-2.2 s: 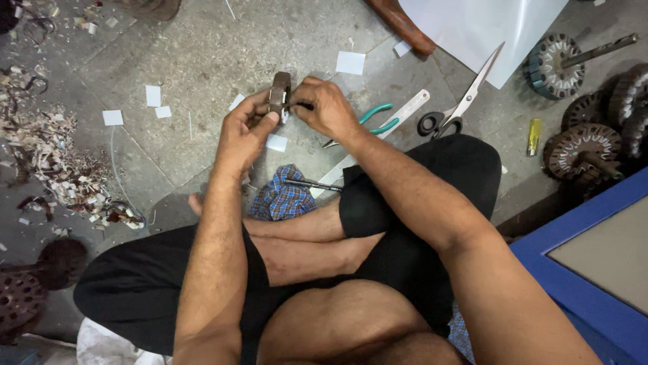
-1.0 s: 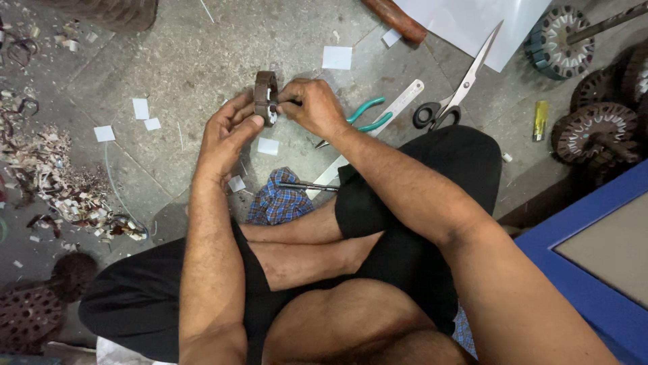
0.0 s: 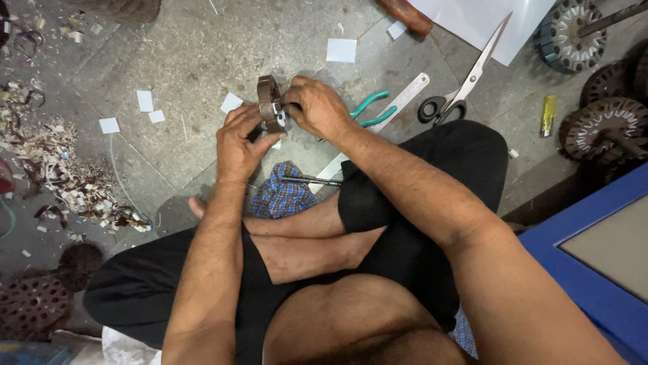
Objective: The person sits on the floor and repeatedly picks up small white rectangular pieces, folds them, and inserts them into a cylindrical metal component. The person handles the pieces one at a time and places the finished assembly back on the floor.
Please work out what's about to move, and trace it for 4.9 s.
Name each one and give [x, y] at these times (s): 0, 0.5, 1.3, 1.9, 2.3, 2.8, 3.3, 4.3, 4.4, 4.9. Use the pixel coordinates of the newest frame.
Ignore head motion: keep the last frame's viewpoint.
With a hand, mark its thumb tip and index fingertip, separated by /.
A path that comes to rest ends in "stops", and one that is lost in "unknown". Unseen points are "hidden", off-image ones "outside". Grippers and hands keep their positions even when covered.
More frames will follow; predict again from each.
brown metal stator ring: [270, 103] [270, 105] [269, 107] [267, 107] [266, 108] [265, 108] [261, 110] [263, 110] [264, 109] [264, 118]
left hand: [286, 137]/[267, 113] [284, 139]/[265, 111] [286, 140]/[266, 112] [284, 139]/[264, 116] [283, 140]/[266, 120] [272, 141]/[262, 121] [250, 118]/[247, 108] [250, 117]/[249, 91] [249, 116]/[249, 91] [277, 150]/[237, 87]
right hand: [288, 110]/[285, 104] [289, 111]/[284, 104] [289, 108]/[286, 105] [289, 108]/[289, 107] [290, 113]/[286, 109] [285, 113]/[288, 109] [281, 115]/[283, 109] [276, 103]/[285, 102] [279, 102]/[286, 101] [286, 117]/[280, 111]

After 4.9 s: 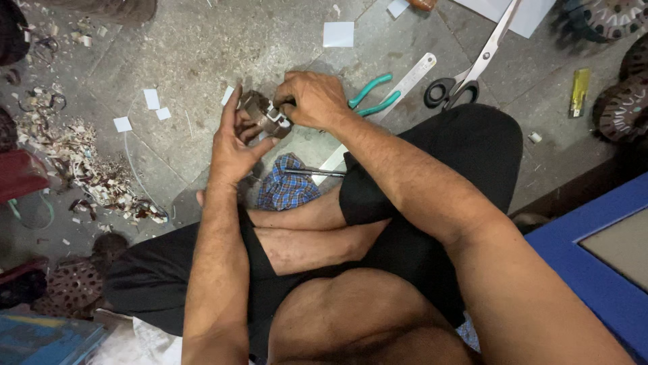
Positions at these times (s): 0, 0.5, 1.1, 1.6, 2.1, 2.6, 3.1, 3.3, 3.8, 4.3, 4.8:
brown metal stator ring: [264, 114] [265, 109] [267, 82] [260, 68] [259, 68] [259, 65] [261, 67] [263, 68] [259, 66] [257, 64] [258, 55]
left hand: [279, 145]/[236, 84] [284, 143]/[245, 97] [275, 118]/[241, 80] [266, 106]/[235, 76] [262, 99]/[242, 71] [261, 95]/[233, 58] [265, 97]/[242, 63] [262, 97]/[242, 63] [263, 97]/[236, 64] [264, 97]/[241, 74] [230, 98]/[217, 79]
right hand: [287, 111]/[281, 105] [292, 114]/[283, 109] [301, 101]/[278, 101] [279, 101]/[275, 89] [279, 95]/[277, 86] [279, 93]/[274, 78] [278, 96]/[274, 81] [278, 96]/[277, 83] [275, 100]/[274, 88] [274, 100]/[274, 90] [280, 101]/[286, 90]

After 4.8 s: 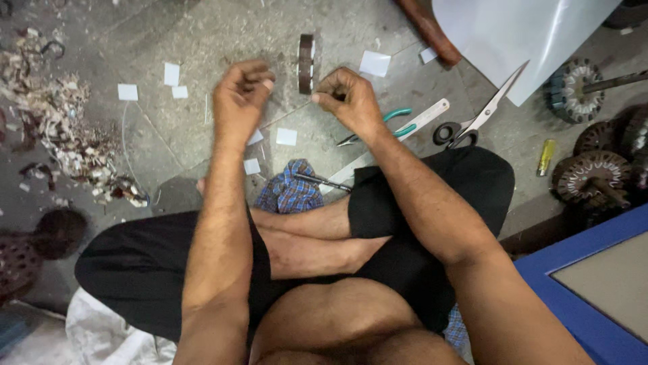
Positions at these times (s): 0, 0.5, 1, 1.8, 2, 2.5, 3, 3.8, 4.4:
small white insulation paper piece: [287, 137] [272, 141] [292, 148] [301, 232] [320, 252] [354, 235] [365, 240] [359, 287] [341, 296]
left hand: [270, 84]/[265, 63] [210, 179]/[200, 161] [247, 176]/[240, 159] [271, 261]/[281, 237] [303, 270]/[314, 250] [349, 260]/[350, 244] [364, 251]/[367, 239] [357, 327]/[358, 319] [320, 358]/[311, 358]
right hand: [314, 99]/[322, 91] [296, 144]/[263, 140] [288, 169]/[276, 145] [310, 269]/[301, 239] [323, 283]/[318, 276] [378, 257]/[375, 251] [390, 259]/[389, 246] [372, 298]/[373, 293] [345, 328]/[345, 320]

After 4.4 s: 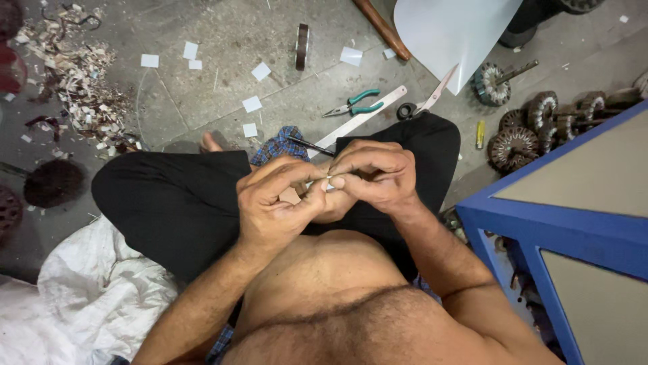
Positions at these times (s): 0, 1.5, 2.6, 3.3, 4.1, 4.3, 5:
small white insulation paper piece: [329, 185] [335, 184] [338, 195] [340, 189] [334, 187] [336, 187] [341, 190]
left hand: [321, 181]/[316, 171] [326, 188]/[326, 175] [331, 196]/[328, 185] [332, 195]/[331, 184] [325, 191]/[321, 182] [326, 192]/[322, 180] [332, 192]/[332, 183]
right hand: [337, 179]/[338, 171] [343, 186]/[342, 174] [343, 189]/[347, 181] [346, 186]/[352, 178] [343, 191]/[343, 181] [348, 190]/[350, 178] [350, 190]/[350, 180]

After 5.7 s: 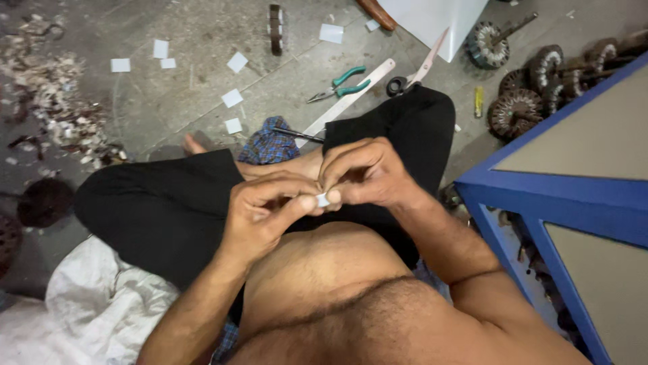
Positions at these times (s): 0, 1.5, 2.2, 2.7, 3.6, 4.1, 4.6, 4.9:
small white insulation paper piece: [322, 200] [303, 82] [304, 83] [306, 83] [306, 87] [303, 90] [305, 89] [300, 98]
teal-handled pliers: [335, 88] [331, 87] [329, 90] [330, 88] [334, 84] [345, 89] [349, 85] [349, 85]
left hand: [311, 199]/[317, 193] [304, 101]/[308, 92] [305, 100]/[307, 92] [304, 97]/[304, 94] [302, 100]/[302, 96] [302, 104]/[301, 68] [285, 99]/[288, 71] [285, 101]/[291, 88]
right hand: [332, 196]/[329, 189] [330, 98]/[319, 82] [325, 95]/[319, 86] [326, 95]/[322, 88] [329, 87]/[328, 81] [312, 97]/[315, 86] [309, 100]/[313, 82] [313, 94]/[312, 96]

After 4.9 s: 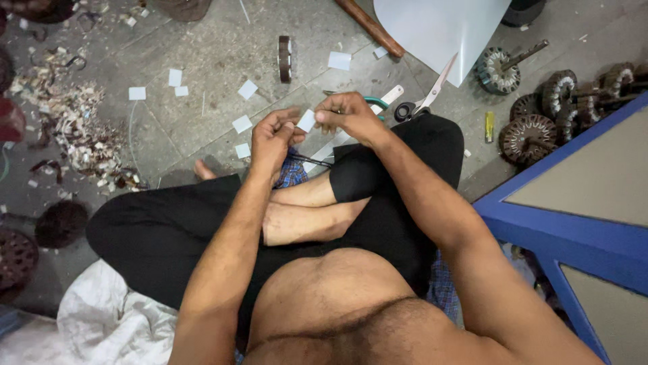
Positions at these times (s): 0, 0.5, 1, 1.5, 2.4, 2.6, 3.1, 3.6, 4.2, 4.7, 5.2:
small white insulation paper piece: [307, 121] [312, 176] [315, 211] [308, 228] [310, 237] [313, 235] [335, 220] [361, 186] [392, 181] [382, 183] [364, 181]
left hand: [293, 123]/[298, 111] [302, 180]/[301, 175] [305, 211]/[307, 204] [302, 231]/[303, 222] [305, 237]/[300, 228] [306, 236]/[300, 227] [327, 221]/[320, 212] [347, 199]/[346, 182] [378, 187]/[383, 174] [371, 190]/[375, 177] [357, 191]/[360, 178]
right hand: [319, 117]/[318, 118] [326, 172]/[319, 174] [324, 208]/[322, 200] [316, 231]/[310, 218] [320, 229]/[318, 221] [321, 227]/[320, 220] [342, 210]/[342, 202] [375, 192]/[377, 170] [392, 182]/[397, 171] [391, 187]/[393, 174] [373, 184]/[376, 171]

